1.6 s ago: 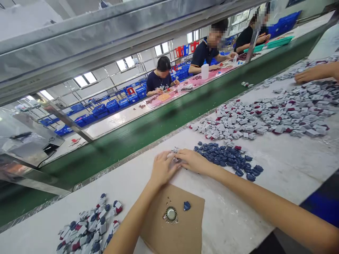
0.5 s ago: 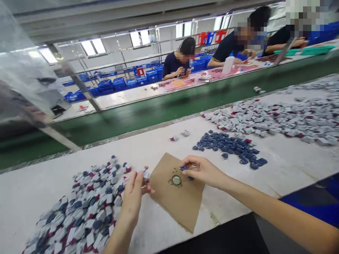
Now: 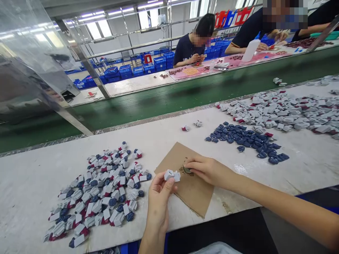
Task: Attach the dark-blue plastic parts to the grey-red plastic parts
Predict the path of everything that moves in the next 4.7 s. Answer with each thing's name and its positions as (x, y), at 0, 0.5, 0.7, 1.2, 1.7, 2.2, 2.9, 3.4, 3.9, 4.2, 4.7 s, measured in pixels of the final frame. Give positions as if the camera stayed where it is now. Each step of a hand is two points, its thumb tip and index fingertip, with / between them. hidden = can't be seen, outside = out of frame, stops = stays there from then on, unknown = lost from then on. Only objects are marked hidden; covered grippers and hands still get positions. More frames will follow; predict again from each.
grey-red plastic part: (172, 176) (171, 175) (177, 172) (183, 173) (176, 175) (184, 181) (182, 184) hidden hidden hidden hidden
dark-blue plastic part: (186, 167) (189, 163) (193, 160) (194, 171) (198, 179) (197, 180) (192, 182) hidden hidden hidden hidden
grey-red plastic part: (186, 128) (186, 128) (186, 128) (186, 128) (186, 128) (186, 128) (186, 128) (186, 128) (186, 128) (186, 128) (178, 130)
dark-blue plastic part: hidden hidden hidden hidden hidden hidden hidden hidden (251, 137) (235, 140) (220, 156)
left hand: (173, 176)/(170, 173) (168, 174)/(168, 168) (172, 175)/(173, 169) (181, 178)/(176, 168) (177, 177)/(170, 170) (191, 186)/(183, 175) (180, 187)/(174, 182) (155, 179)/(148, 168) unknown
right hand: (193, 168)/(183, 169) (192, 164)/(184, 163) (194, 161)/(188, 158) (198, 174)/(188, 166) (203, 182)/(195, 174) (207, 184)/(196, 180) (203, 182)/(195, 173) (254, 143)/(251, 140) (251, 138)/(244, 138) (236, 141)/(230, 140) (220, 158)/(216, 155)

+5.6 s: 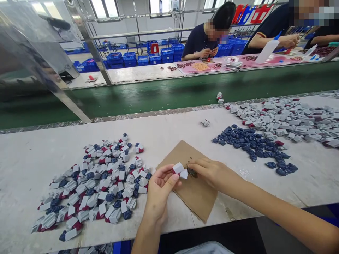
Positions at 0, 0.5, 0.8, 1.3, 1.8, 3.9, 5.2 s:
grey-red plastic part: (180, 171) (187, 178) (192, 183) (196, 188) (198, 190) hidden (155, 183)
dark-blue plastic part: (191, 169) (196, 170) (197, 173) (198, 179) (209, 186) hidden (148, 183)
left hand: (178, 173)/(174, 166) (185, 177)/(183, 169) (193, 181)/(190, 172) (194, 184)/(196, 176) (201, 194)/(204, 183) unknown
right hand: (199, 168)/(189, 172) (203, 171)/(194, 166) (207, 175)/(197, 175) (205, 181)/(196, 179) (250, 173)/(212, 152) (197, 131)/(192, 126) (192, 208)/(186, 199)

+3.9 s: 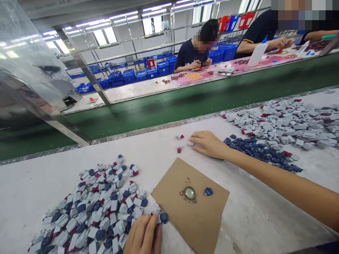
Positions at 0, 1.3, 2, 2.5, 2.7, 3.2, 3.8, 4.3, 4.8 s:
grey-red plastic part: hidden (158, 242) (164, 253) (168, 250) (169, 236) hidden hidden hidden hidden
dark-blue plastic part: hidden hidden (184, 241) (179, 242) (177, 230) hidden hidden hidden hidden
grey-red plastic part: (180, 150) (180, 150) (180, 150) (180, 150) (180, 150) (180, 150) (176, 164) (170, 181) (163, 202)
dark-blue plastic part: hidden hidden hidden hidden hidden hidden hidden (235, 167) (190, 190)
right hand: (193, 147)/(188, 141) outside/(177, 245) (189, 245)/(192, 253) (186, 241)/outside (181, 233)/(188, 249) (190, 144)/(188, 140) (240, 159)/(235, 154) (235, 170)/(231, 168) (190, 195)/(188, 191)

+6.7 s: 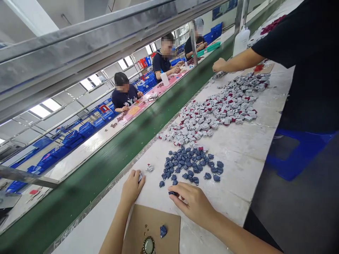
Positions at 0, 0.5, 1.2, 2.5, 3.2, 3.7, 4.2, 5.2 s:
grey-red plastic part: (150, 168) (150, 169) (149, 170) hidden outside outside outside outside
dark-blue plastic part: (174, 193) (178, 189) (176, 180) outside outside outside outside outside
left hand: (144, 176)/(143, 174) (157, 149)/(154, 146) (151, 170)/(150, 168) unknown
right hand: (173, 194)/(168, 191) (179, 190)/(173, 190) (179, 183)/(175, 180) outside outside outside outside outside

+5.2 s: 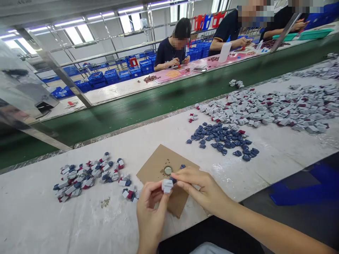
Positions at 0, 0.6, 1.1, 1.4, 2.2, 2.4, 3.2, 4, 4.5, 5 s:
grey-red plastic part: (167, 186) (104, 205) hidden hidden hidden hidden hidden hidden hidden hidden
dark-blue plastic part: (173, 180) (112, 204) hidden hidden hidden hidden hidden hidden hidden hidden
dark-blue plastic part: hidden (206, 149) (207, 151) (213, 148) (226, 140) (226, 140) (229, 139) (222, 136) (214, 140) (207, 143)
grey-red plastic part: (191, 120) (191, 120) (191, 120) (191, 120) (200, 113) (193, 111) hidden (187, 129) (145, 152) (147, 167)
grey-red plastic part: hidden hidden hidden hidden hidden hidden (199, 105) (181, 120) stops
left hand: (166, 192)/(162, 186) (122, 206)/(107, 192) (138, 190)/(135, 174) (185, 120)/(184, 113) (202, 115)/(199, 113) (197, 114)/(194, 112) (202, 106)/(200, 102) (195, 129)/(191, 122) (150, 149)/(143, 150) unknown
right hand: (183, 176)/(174, 172) (207, 150)/(205, 149) (206, 152)/(204, 150) (212, 145)/(210, 147) (225, 137)/(222, 140) (225, 137)/(221, 140) (226, 136)/(223, 138) (221, 139)/(218, 133) (213, 144)/(207, 143) (209, 145)/(204, 140)

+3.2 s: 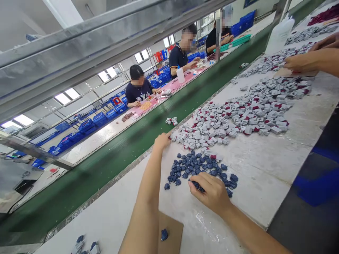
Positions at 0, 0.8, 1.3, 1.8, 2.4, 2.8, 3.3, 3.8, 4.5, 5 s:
dark-blue plastic part: (197, 185) (191, 180) (185, 186) (180, 192) (143, 253) (143, 250) (140, 253) (139, 250) (143, 249) outside
grey-red plastic part: hidden (150, 189) (111, 236) outside outside outside outside outside outside outside
grey-red plastic part: (171, 136) (158, 159) stops
left hand: (171, 139)/(169, 135) (154, 189)/(154, 176) (108, 239)/(106, 238) unknown
right hand: (192, 181)/(191, 184) (192, 183)/(186, 177) (187, 190)/(181, 190) (181, 195)/(176, 189) outside (144, 253)/(140, 252) outside outside/(138, 249) outside outside

